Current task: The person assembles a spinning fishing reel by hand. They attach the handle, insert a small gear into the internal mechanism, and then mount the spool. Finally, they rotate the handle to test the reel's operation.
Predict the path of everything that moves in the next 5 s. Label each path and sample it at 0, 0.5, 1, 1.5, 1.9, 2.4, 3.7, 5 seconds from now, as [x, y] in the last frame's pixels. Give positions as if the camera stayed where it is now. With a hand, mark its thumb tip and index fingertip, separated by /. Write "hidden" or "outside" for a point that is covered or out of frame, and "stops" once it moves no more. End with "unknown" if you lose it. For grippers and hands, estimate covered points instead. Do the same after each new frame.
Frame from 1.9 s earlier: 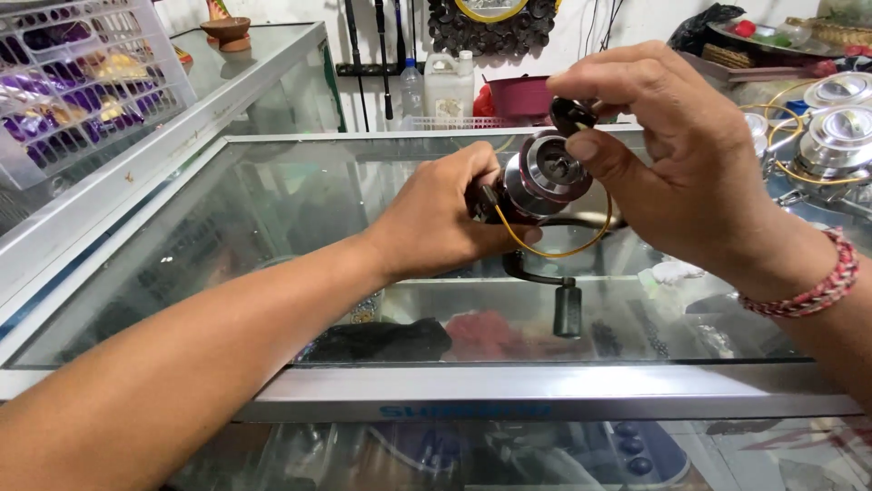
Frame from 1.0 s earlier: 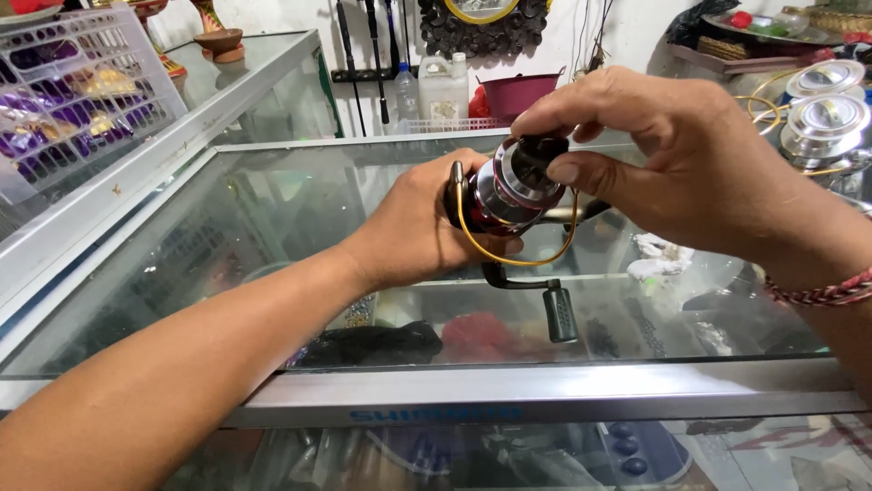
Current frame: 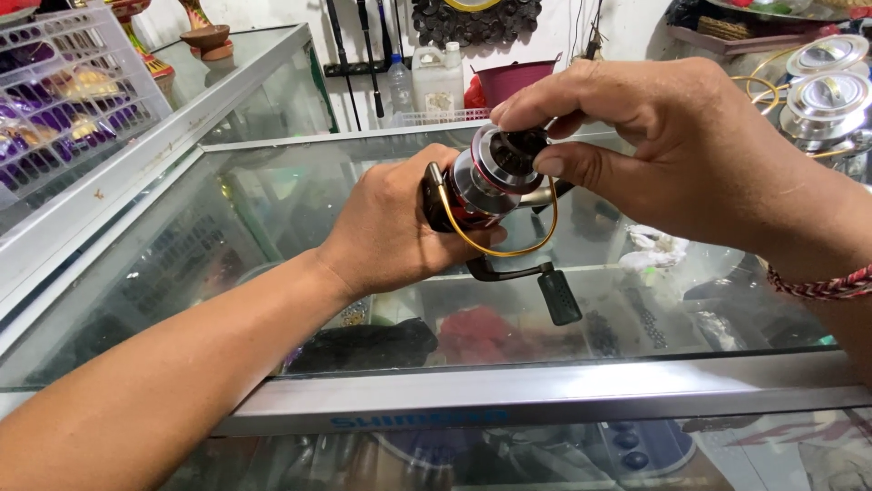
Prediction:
left hand: [502, 233]/[467, 190] [505, 229]/[469, 183] [501, 231]/[470, 188] [501, 227]/[461, 196] [495, 230]/[453, 191] [489, 243]/[461, 200] [486, 238]/[478, 195] [493, 235]/[489, 194]
right hand: [537, 156]/[514, 120] [542, 154]/[524, 146] [543, 152]/[523, 138] [560, 142]/[537, 158] [527, 138]/[509, 137] [567, 140]/[538, 131] [556, 148]/[514, 123] [596, 146]/[551, 163]

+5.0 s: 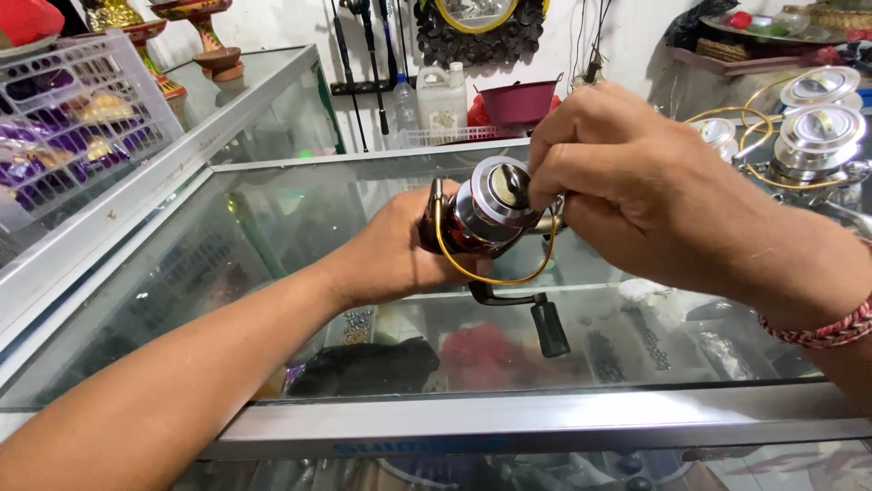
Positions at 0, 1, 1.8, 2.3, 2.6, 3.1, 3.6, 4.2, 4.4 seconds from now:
left hand: [488, 266]/[485, 225] [489, 269]/[489, 221] [494, 267]/[491, 222] [498, 268]/[494, 211] [497, 266]/[493, 212] [499, 269]/[505, 211] [497, 261]/[484, 222] [495, 261]/[491, 217] [499, 266]/[502, 213]
right hand: [588, 185]/[544, 201] [589, 178]/[520, 171] [529, 187]/[567, 213] [527, 185]/[560, 210] [544, 184]/[494, 182] [534, 229]/[467, 197] [489, 255]/[462, 187] [484, 240]/[559, 177] [527, 245]/[467, 182]

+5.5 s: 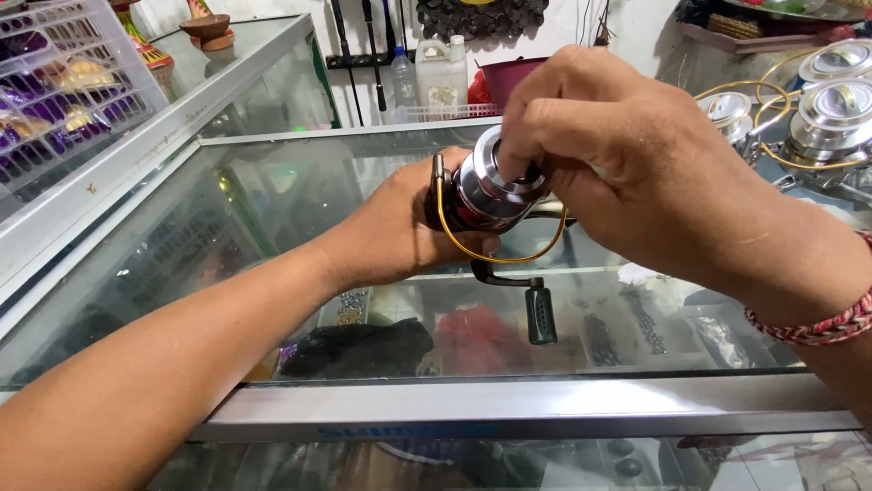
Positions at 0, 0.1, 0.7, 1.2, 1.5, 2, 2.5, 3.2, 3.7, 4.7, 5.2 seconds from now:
right hand: [575, 160]/[517, 175] [572, 175]/[490, 172] [500, 227]/[463, 142] [524, 159]/[530, 134] [521, 185]/[466, 167] [494, 193]/[511, 130] [476, 223]/[460, 144] [509, 223]/[498, 132] [508, 232]/[465, 147] [530, 150]/[521, 137] [509, 224]/[455, 169]

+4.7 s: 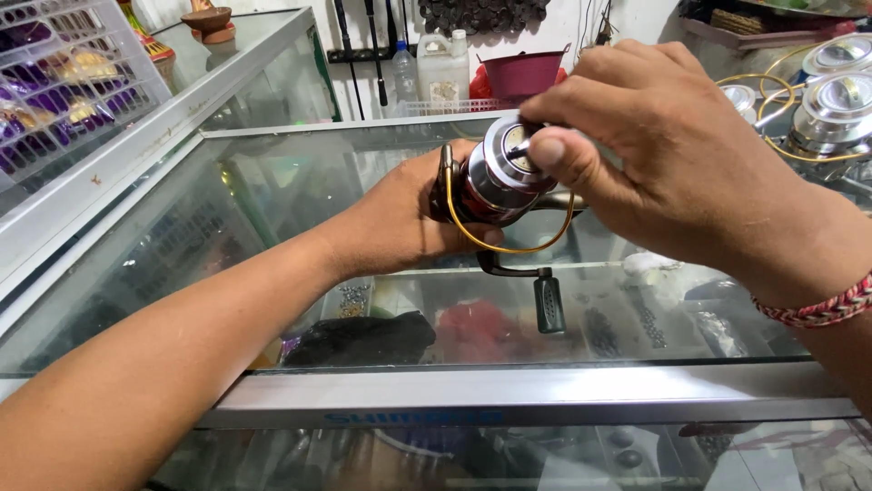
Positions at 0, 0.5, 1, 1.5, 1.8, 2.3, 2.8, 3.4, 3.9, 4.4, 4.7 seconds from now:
black and red spinning reel with gold bail: [496, 188] [491, 192] [498, 188] [500, 188] [499, 192] [503, 191] [453, 153] [609, 199] [610, 222] [618, 211] [624, 211]
black drag knob cap: [529, 147] [525, 162] [531, 147] [534, 146] [529, 152] [534, 149] [461, 86] [660, 77] [655, 124] [666, 114] [669, 117]
left hand: [500, 241]/[505, 177] [502, 237]/[505, 182] [499, 238]/[506, 173] [501, 242]/[504, 179] [508, 240]/[515, 174] [502, 240]/[507, 180] [454, 214]/[472, 151] [408, 274]/[445, 191] unknown
right hand: [540, 139]/[529, 127] [519, 211]/[465, 158] [535, 182]/[502, 97] [535, 171]/[528, 112] [527, 218]/[472, 158] [589, 129]/[514, 96] [581, 136]/[532, 159] [773, 414]/[826, 461] [685, 400]/[739, 464] [701, 382]/[750, 444] [729, 408]/[765, 460]

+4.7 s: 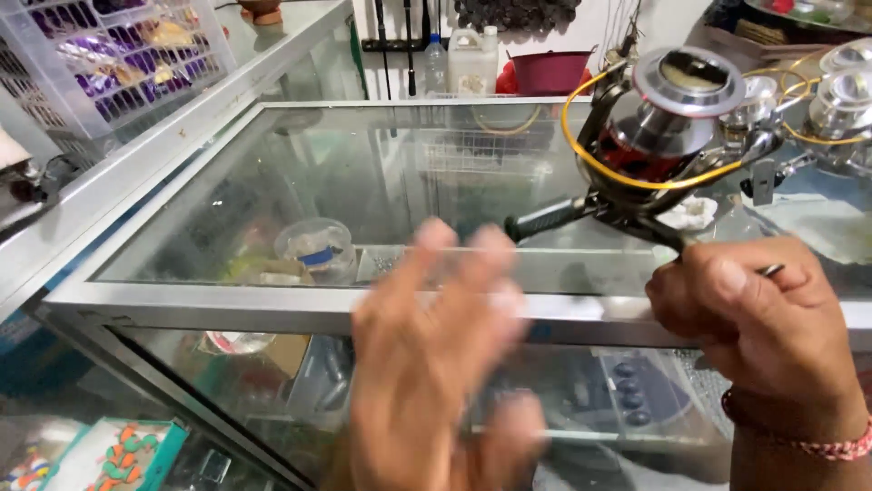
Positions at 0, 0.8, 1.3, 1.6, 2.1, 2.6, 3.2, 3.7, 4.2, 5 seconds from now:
black and red spinning reel with gold bail: [654, 145] [666, 155] [701, 165] [720, 158] [742, 144] [717, 165] [715, 163] [705, 174] [761, 144] [725, 163]
black drag knob cap: [692, 72] [703, 90] [766, 133] [796, 109] outside [797, 112] [799, 112] [785, 122] outside [814, 103]
left hand: [511, 389]/[519, 306] [482, 220]/[467, 202] [609, 252]/[573, 212] [536, 146]/[504, 129] [544, 334]/[532, 314] [605, 323]/[585, 276] [500, 324]/[497, 308] [502, 230]/[491, 195] outside/[646, 396] [565, 378]/[555, 342]
right hand: [721, 271]/[746, 328] [770, 271]/[779, 328] [671, 322]/[723, 355] [713, 295]/[738, 360] [759, 298]/[759, 370] [698, 307]/[728, 368] [763, 294]/[768, 372] [732, 304]/[752, 369] [753, 289]/[765, 359] [760, 285]/[768, 362]

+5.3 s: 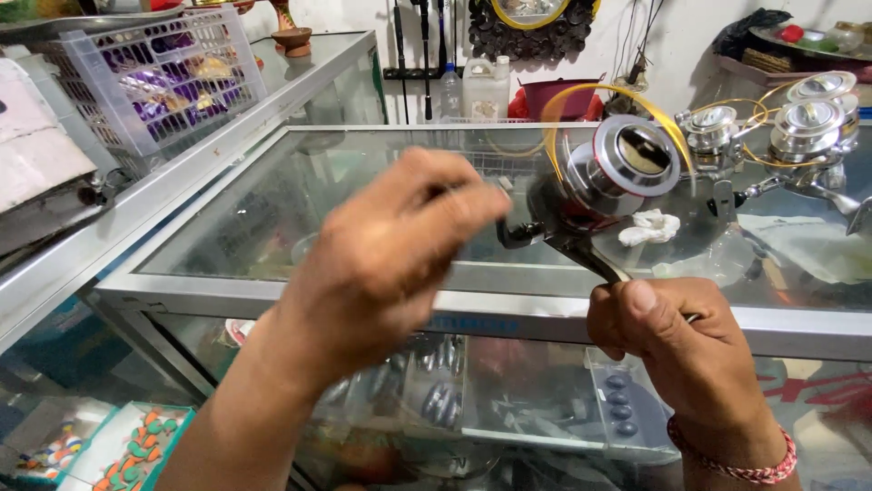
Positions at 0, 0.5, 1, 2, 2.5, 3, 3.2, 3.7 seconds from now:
black and red spinning reel with gold bail: [599, 184] [619, 165] [637, 156] [570, 170] [383, 130] [264, 161] [261, 153] [310, 162]
black drag knob cap: [643, 151] [679, 120] [696, 111] [601, 123] [398, 81] [260, 132] [251, 132] hidden
left hand: [458, 220]/[499, 203] [546, 376]/[534, 366] [495, 208]/[451, 244] [488, 227]/[442, 246] [259, 104]/[313, 156] [158, 148]/[234, 165] [193, 154]/[241, 167] [347, 186]/[344, 174]
right hand: [637, 287]/[664, 349] [642, 277]/[663, 340] [685, 263]/[696, 333] [603, 309]/[601, 333] [420, 250]/[423, 243] [307, 227]/[320, 226] [298, 218]/[311, 214] [579, 141]/[591, 129]

